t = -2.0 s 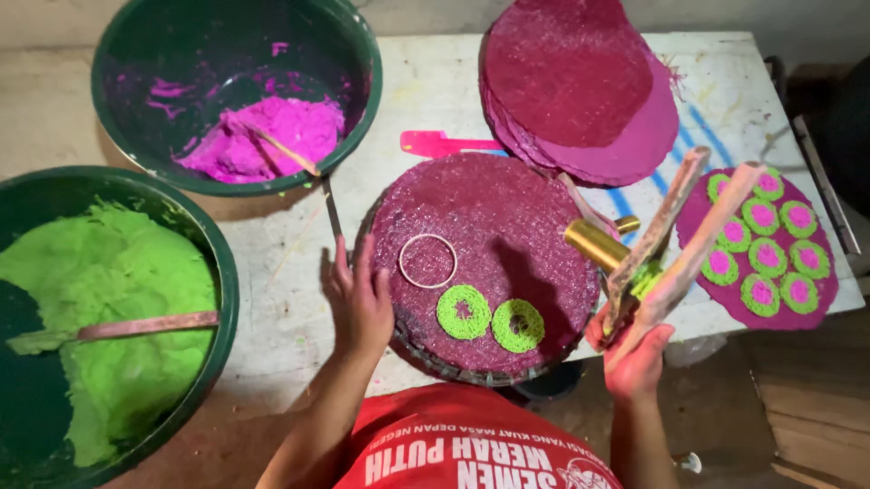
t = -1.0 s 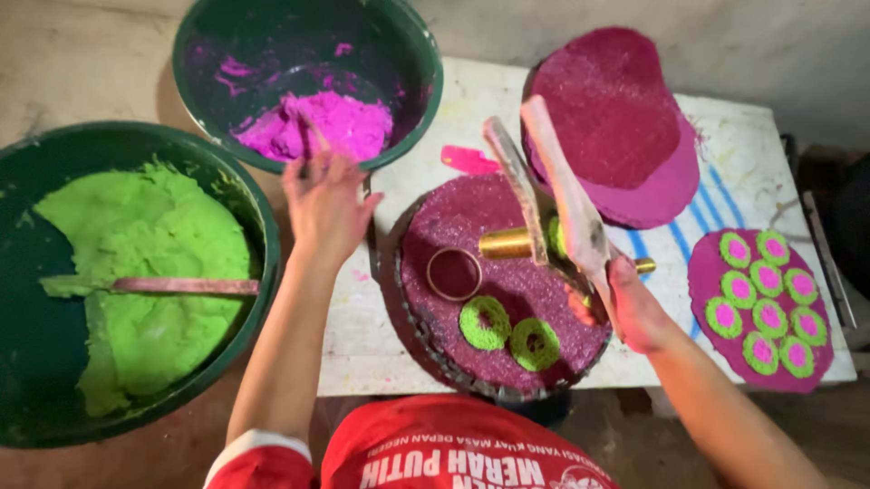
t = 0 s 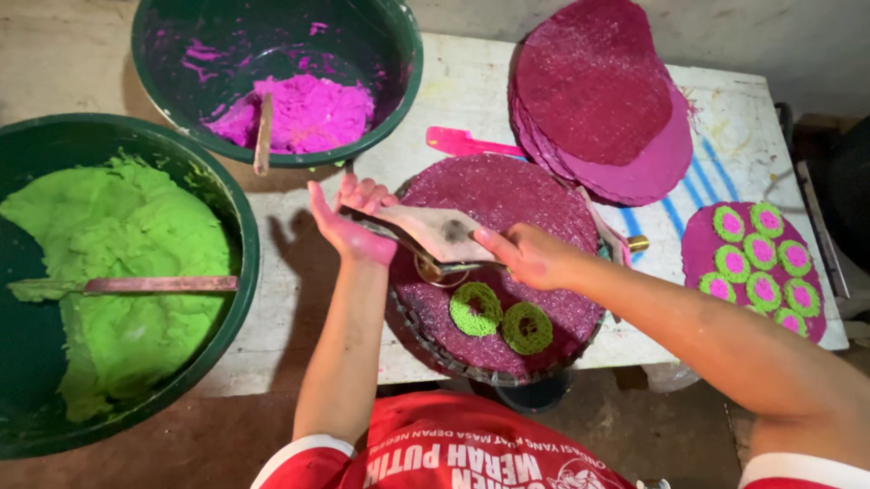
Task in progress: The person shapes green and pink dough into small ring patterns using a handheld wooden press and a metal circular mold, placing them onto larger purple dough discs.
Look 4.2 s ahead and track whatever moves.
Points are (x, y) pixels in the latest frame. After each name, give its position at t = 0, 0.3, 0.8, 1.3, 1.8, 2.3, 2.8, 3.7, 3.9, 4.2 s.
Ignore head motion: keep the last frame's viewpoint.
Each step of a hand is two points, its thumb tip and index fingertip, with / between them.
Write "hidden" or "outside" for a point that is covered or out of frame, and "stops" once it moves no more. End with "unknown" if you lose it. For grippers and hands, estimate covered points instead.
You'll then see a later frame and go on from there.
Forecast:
wooden dough press with brass barrel: (442, 238) (460, 229) (460, 235) (576, 192) (629, 262) (499, 466) outside outside outside outside
thin circular ring mold: (440, 266) (440, 266) (440, 266) (448, 258) (451, 226) stops
long wooden spatula with green dough: (132, 287) (132, 287) (132, 287) (132, 287) (132, 287) (132, 287) (132, 287) (134, 252) (103, 226) (141, 262)
left hand: (307, 183)/(346, 198) (344, 183)/(372, 196) (347, 187)/(370, 200) (442, 295)/(431, 216) (491, 279)/(498, 193) (444, 439)/(461, 424) outside outside outside outside
right hand: (479, 233)/(518, 273) (498, 228)/(532, 255) (496, 231)/(528, 267) (633, 242)/(585, 249) (642, 332)/(606, 339) outside/(566, 466) unknown

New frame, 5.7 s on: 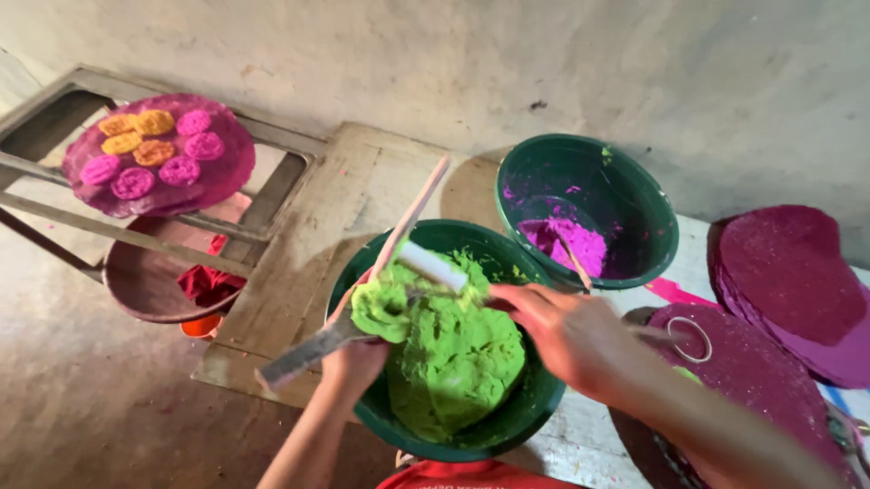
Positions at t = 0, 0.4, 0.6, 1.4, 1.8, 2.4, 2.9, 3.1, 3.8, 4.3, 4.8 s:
wooden dough press with brass barrel: (383, 292) (368, 265) (387, 262) (393, 310) (410, 322) (399, 318) (392, 311) (343, 283) (364, 256) (533, 315) (707, 477)
long wooden spatula with green dough: (557, 312) (458, 343) (465, 316) (535, 322) (518, 327) (526, 326) (502, 327) (508, 303) (438, 317) (510, 327) (510, 327)
left hand: (402, 312)/(378, 270) (390, 280)/(356, 233) (404, 290)/(391, 251) (400, 326)/(403, 299) (427, 339)/(423, 296) (416, 337)/(408, 287) (403, 326)/(401, 278) (362, 276)/(346, 243) (379, 275)/(357, 243) (493, 373)/(507, 344) (663, 474)/(651, 435)
right hand: (514, 324)/(499, 297) (474, 360)/(456, 327) (464, 323)/(453, 288) (486, 344)/(482, 330) (463, 347)/(462, 336) (466, 345)/(465, 334) (444, 340)/(441, 323) (482, 313)/(459, 280) (447, 336)/(434, 303) (620, 316)/(613, 251) outside

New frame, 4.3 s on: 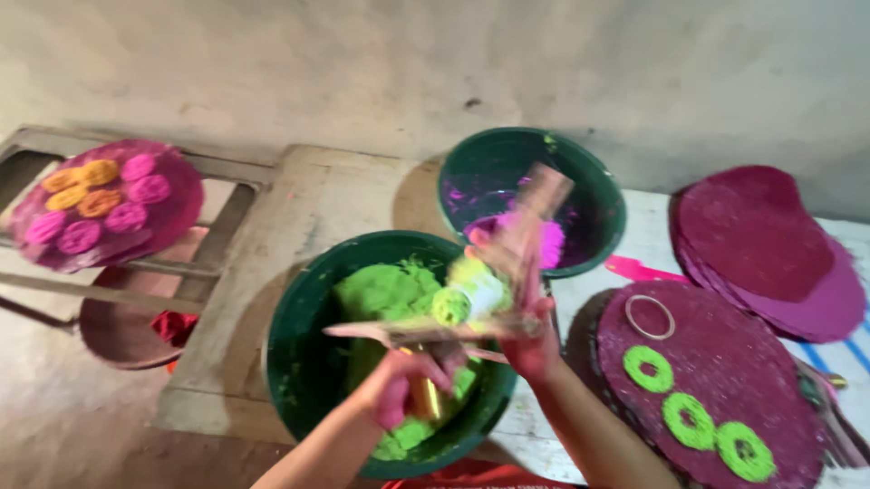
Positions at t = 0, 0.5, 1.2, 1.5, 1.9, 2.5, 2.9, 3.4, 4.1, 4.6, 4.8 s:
wooden dough press with brass barrel: (462, 312) (641, 450) (788, 379) (869, 382) (862, 355) (868, 349) (797, 341) (765, 334) (703, 320) (695, 308) (691, 314)
thin circular ring mold: (650, 316) (650, 316) (650, 316) (650, 316) (650, 316) (651, 341) (677, 341) (671, 347) stops
round woven tray with purple mat: (707, 387) (707, 387) (709, 367) (677, 373) (706, 360) (724, 333) stops
left hand: (434, 376)/(448, 345) (612, 453)/(602, 415) (659, 320)/(649, 295) (586, 327)/(578, 310) (617, 371)/(600, 355) (656, 390)/(657, 360) (691, 367)/(678, 325) (675, 287)/(691, 269) (599, 277)/(614, 274) (596, 252)/(616, 258) (590, 260)/(613, 265)
right hand: (534, 302)/(531, 238) outside/(782, 476) (846, 483)/(777, 418) outside/(822, 416) outside/(808, 392) outside/(810, 391) (867, 412)/(784, 394) (832, 357)/(792, 397) (755, 326)/(777, 385) (739, 325)/(735, 354) (739, 332)/(747, 373)

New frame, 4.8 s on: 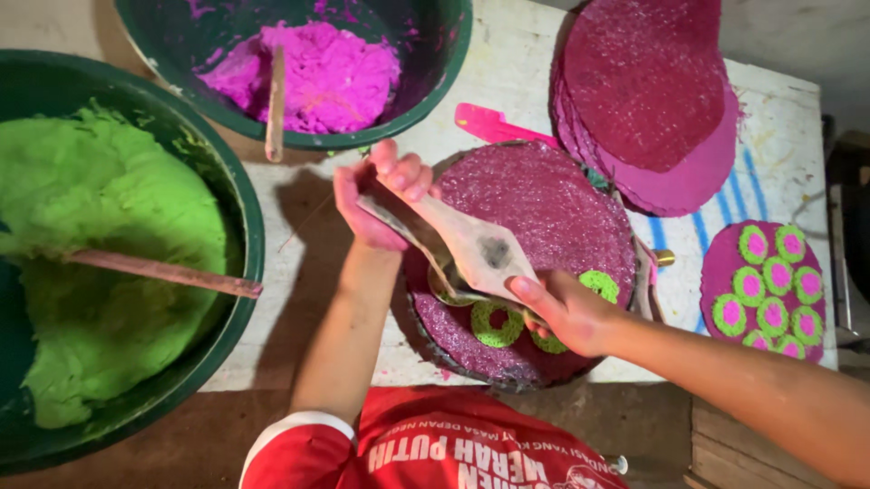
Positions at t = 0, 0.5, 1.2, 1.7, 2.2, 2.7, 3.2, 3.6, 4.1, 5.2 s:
wooden dough press with brass barrel: (476, 251) (616, 263) (650, 263) (533, 207) (582, 200) (583, 220) (498, 264) (462, 245) (474, 225) (745, 307)
thin circular ring mold: (454, 280) (462, 268) (464, 219) (453, 241) (453, 241) (453, 241) (453, 241) (453, 241) (453, 241) (478, 247)
left hand: (355, 163)/(386, 175) (468, 297)/(455, 213) (492, 242)/(483, 162) (394, 123)/(450, 129) (350, 154)/(358, 137) (420, 243)/(412, 215) (342, 185)/(405, 172) (341, 183)/(371, 189) (361, 154)/(382, 168) (473, 293)/(507, 214)
right hand: (523, 281)/(528, 316) (688, 334)/(609, 322) (697, 339)/(613, 307) (591, 224)/(571, 269) (648, 231)/(586, 242) (642, 258)/(591, 256) (551, 264)/(535, 306) (512, 262)/(530, 300) (514, 249)/(521, 258) (789, 390)/(676, 357)

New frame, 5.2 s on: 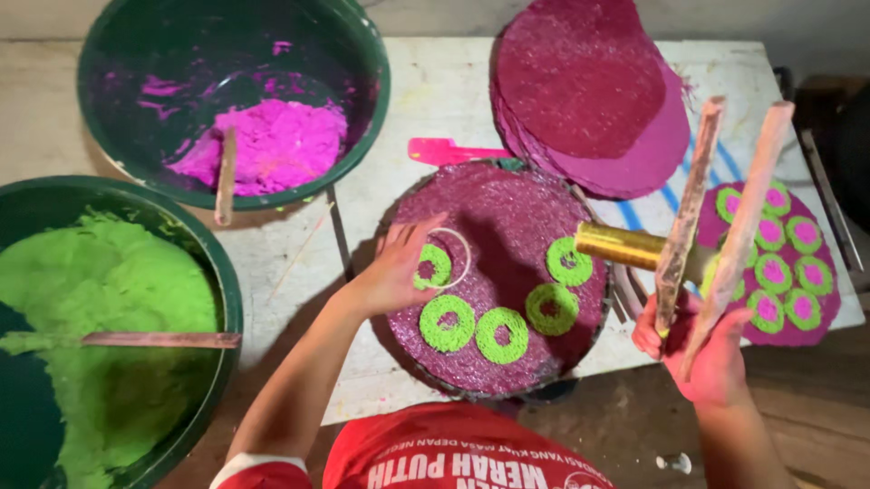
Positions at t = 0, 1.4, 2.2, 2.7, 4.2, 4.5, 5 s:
wooden dough press with brass barrel: (693, 244) (475, 264) (516, 241) (633, 265) (696, 297) (635, 247) (651, 243)
thin circular ring mold: (442, 258) hidden (479, 272) (463, 279) (495, 237) (487, 239) (513, 257)
left hand: (438, 299)/(447, 218) (391, 207)/(401, 223) (435, 187)/(446, 200) (471, 310)/(460, 232) (478, 265)/(488, 251) (490, 270)/(494, 203) (505, 290)/(514, 207)
right hand: (756, 314)/(649, 312) (522, 264)/(559, 301) (560, 249)/(579, 272) (673, 329)/(611, 340) (683, 352)/(647, 349) (637, 272)/(659, 282) (553, 315)/(546, 272)

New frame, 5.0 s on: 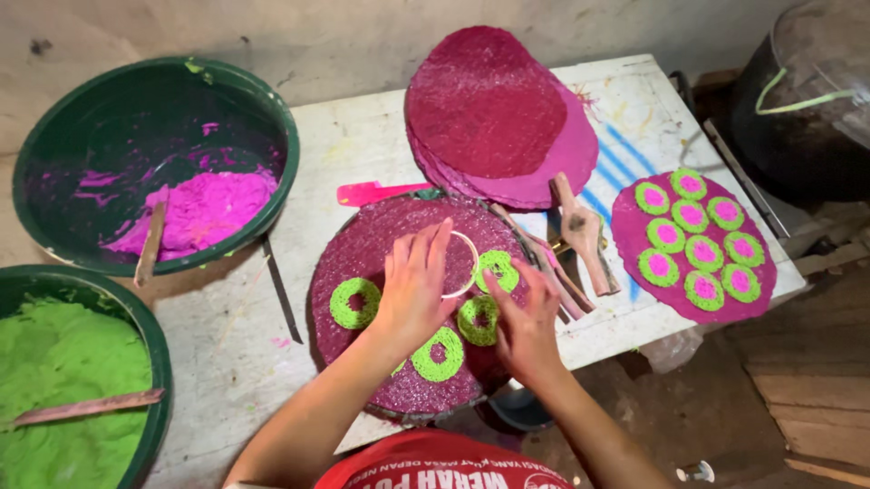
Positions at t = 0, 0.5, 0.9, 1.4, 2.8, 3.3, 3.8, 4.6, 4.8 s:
thin circular ring mold: (451, 265) (448, 274) (379, 266) (347, 283) (616, 328) (548, 305) hidden hidden hidden
round woven tray with purple mat: (424, 306) (424, 306) (424, 306) (424, 306) (440, 304) (443, 163) (393, 163) (393, 187) (394, 201)
left hand: (455, 299)/(445, 219) (448, 308)/(447, 230) (390, 296)/(373, 224) (368, 309)/(325, 246) (362, 365)/(374, 347) (347, 267)/(348, 228) (317, 261)/(315, 224) (313, 283)/(313, 248) (316, 290)/(319, 257)
right hand: (507, 316)/(490, 275) (492, 312)/(467, 279) (463, 297)/(452, 292) (456, 284)/(453, 277) (609, 330)/(619, 305) (563, 305)/(572, 287) (432, 293)/(423, 272) (423, 295)/(413, 271) (428, 310)/(416, 290)

